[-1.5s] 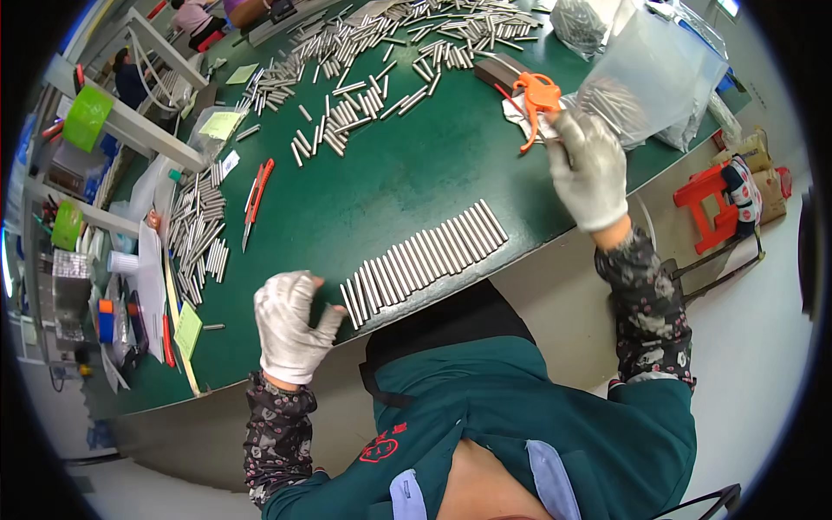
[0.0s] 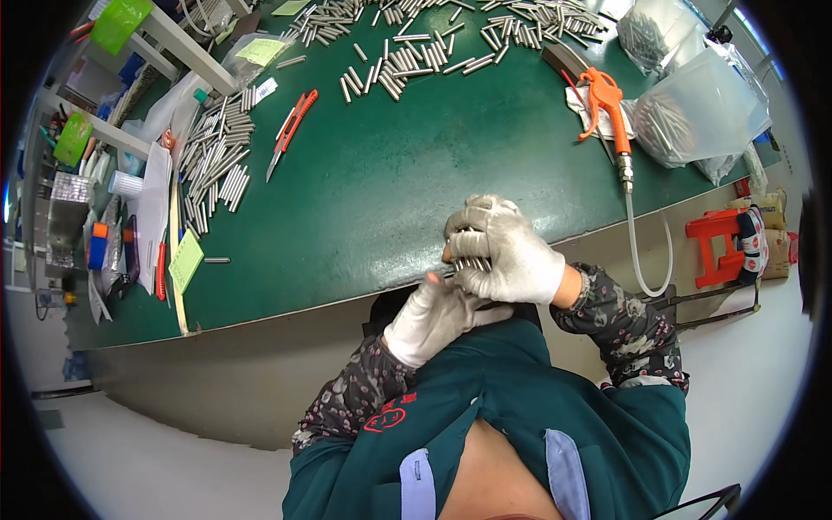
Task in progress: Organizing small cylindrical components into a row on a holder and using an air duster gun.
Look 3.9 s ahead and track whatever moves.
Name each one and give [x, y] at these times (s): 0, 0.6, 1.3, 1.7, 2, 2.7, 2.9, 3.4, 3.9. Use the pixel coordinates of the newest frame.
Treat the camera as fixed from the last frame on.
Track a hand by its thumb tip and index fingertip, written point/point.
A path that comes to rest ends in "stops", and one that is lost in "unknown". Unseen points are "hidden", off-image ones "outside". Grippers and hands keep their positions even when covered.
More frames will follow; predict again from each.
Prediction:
bunch of small metal cylindrical pins: [471, 260] [466, 308] [391, 197] [375, 156] [368, 153] [378, 161] [371, 161] [373, 158] [375, 154]
left hand: [436, 280]/[491, 261] [479, 299]/[486, 270] [416, 198]/[415, 148] [391, 152]/[389, 116] [388, 165]/[392, 132] [398, 172]/[404, 137] [404, 173]/[405, 135] [397, 174]/[399, 132] [397, 175]/[399, 137]
right hand: [463, 272]/[454, 258] [451, 270]/[424, 259] [400, 227]/[358, 152] [377, 188]/[343, 120] [377, 187]/[346, 110] [382, 197]/[357, 130] [380, 195]/[351, 133] [379, 192]/[349, 127] [383, 197]/[363, 122]

